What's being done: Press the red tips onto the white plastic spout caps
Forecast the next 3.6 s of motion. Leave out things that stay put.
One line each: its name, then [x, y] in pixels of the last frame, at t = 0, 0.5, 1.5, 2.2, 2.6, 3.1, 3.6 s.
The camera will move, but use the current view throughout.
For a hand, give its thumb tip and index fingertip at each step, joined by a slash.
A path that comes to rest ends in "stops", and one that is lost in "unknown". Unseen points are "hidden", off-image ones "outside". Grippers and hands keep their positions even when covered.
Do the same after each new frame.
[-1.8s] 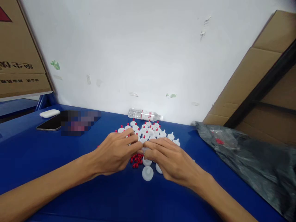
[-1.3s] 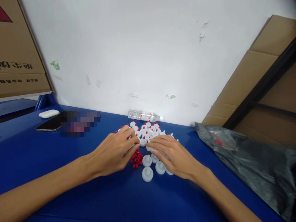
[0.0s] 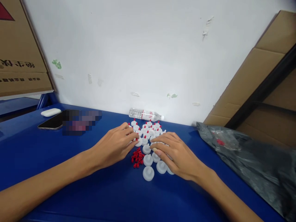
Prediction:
white plastic spout cap: hidden [149, 152] hidden [173, 132] [170, 133] stops
left hand: [136, 141]/[136, 142] [143, 148]/[143, 149] [135, 137]/[127, 150] [139, 152]/[147, 150] [139, 150]/[146, 148] [124, 127]/[108, 138] [110, 111]/[97, 118]
right hand: [156, 152]/[149, 150] [152, 162]/[142, 160] [183, 127]/[180, 122] [178, 131]/[172, 125] [183, 126]/[176, 121] [190, 123]/[196, 135] [189, 126]/[198, 138]

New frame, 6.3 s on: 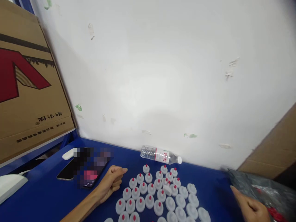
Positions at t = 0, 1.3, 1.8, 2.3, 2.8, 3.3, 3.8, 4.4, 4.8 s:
left hand: [128, 168]/[113, 176] [120, 186]/[112, 184] [123, 180]/[113, 183] [128, 180]/[115, 182] [127, 178]/[115, 181] [126, 182]/[114, 182] [124, 189]/[113, 184] [125, 187]/[113, 184] [127, 182]/[114, 183]

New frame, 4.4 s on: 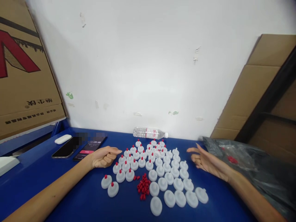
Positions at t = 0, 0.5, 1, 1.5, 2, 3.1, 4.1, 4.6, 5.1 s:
left hand: [120, 152]/[108, 152] [121, 148]/[110, 151] [120, 148]/[110, 152] [122, 147]/[110, 152] [120, 144]/[116, 149] [121, 143]/[109, 150] stops
right hand: [194, 146]/[187, 151] [193, 145]/[187, 150] [190, 144]/[188, 149] [189, 145]/[187, 149] [185, 151]/[185, 154] [184, 147]/[185, 150] [183, 143]/[183, 146] [167, 154]/[162, 151] [168, 154]/[166, 146]

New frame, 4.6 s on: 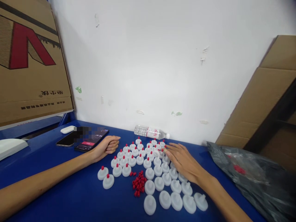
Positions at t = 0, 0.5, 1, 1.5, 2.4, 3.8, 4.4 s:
white plastic spout cap: hidden hidden hidden [141, 185] [176, 153] stops
left hand: [122, 138]/[110, 144] [121, 137]/[110, 143] [117, 152]/[113, 157] [131, 181]/[133, 175] [127, 172]/[138, 171] stops
right hand: [166, 153]/[161, 150] [167, 152]/[165, 145] [161, 160]/[156, 162] [139, 190]/[140, 193] [176, 144]/[177, 150] [184, 143]/[189, 153] [179, 141]/[177, 148]

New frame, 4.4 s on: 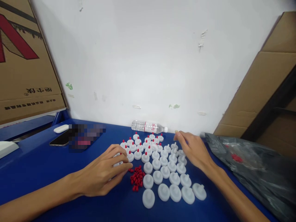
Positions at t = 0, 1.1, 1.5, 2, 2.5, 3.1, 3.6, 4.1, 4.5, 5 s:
white plastic spout cap: hidden hidden [137, 189] [138, 189] [136, 173] hidden hidden hidden hidden hidden
left hand: [124, 168]/[134, 169] [127, 171]/[135, 163] [123, 184]/[135, 180] [126, 182]/[128, 187] [119, 168]/[118, 181] [126, 164]/[134, 165] [126, 166]/[137, 164] [129, 172]/[137, 171] [129, 175]/[140, 172] [129, 176]/[141, 174]
right hand: [177, 134]/[174, 141] [151, 165]/[145, 164] [137, 190]/[133, 199] [139, 191]/[135, 201] [143, 182]/[139, 184] [183, 135]/[186, 143] [179, 138]/[183, 148] [172, 137]/[169, 141] [154, 155]/[148, 151] [155, 154]/[150, 150]

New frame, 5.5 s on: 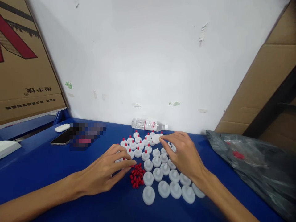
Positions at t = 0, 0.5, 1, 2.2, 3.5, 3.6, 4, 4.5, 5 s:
white plastic spout cap: [156, 139] [152, 156] [154, 151] [135, 179] [186, 135] [186, 137] [180, 139] [176, 141] hidden
small red tip: hidden hidden [148, 145] [126, 177] hidden hidden hidden hidden hidden
left hand: [127, 167]/[137, 166] [124, 164]/[136, 164] [122, 163]/[135, 161] [126, 176]/[130, 176] [124, 166]/[137, 167] [125, 168]/[137, 168] [128, 171]/[139, 167] [128, 175]/[137, 175] [129, 178]/[142, 172]
right hand: [162, 141]/[159, 140] [153, 155]/[151, 153] [157, 150]/[152, 148] [129, 185]/[133, 173] [187, 133]/[185, 133] [187, 135]/[186, 134] [184, 133]/[179, 137] [177, 133]/[172, 133] [145, 165]/[140, 156]

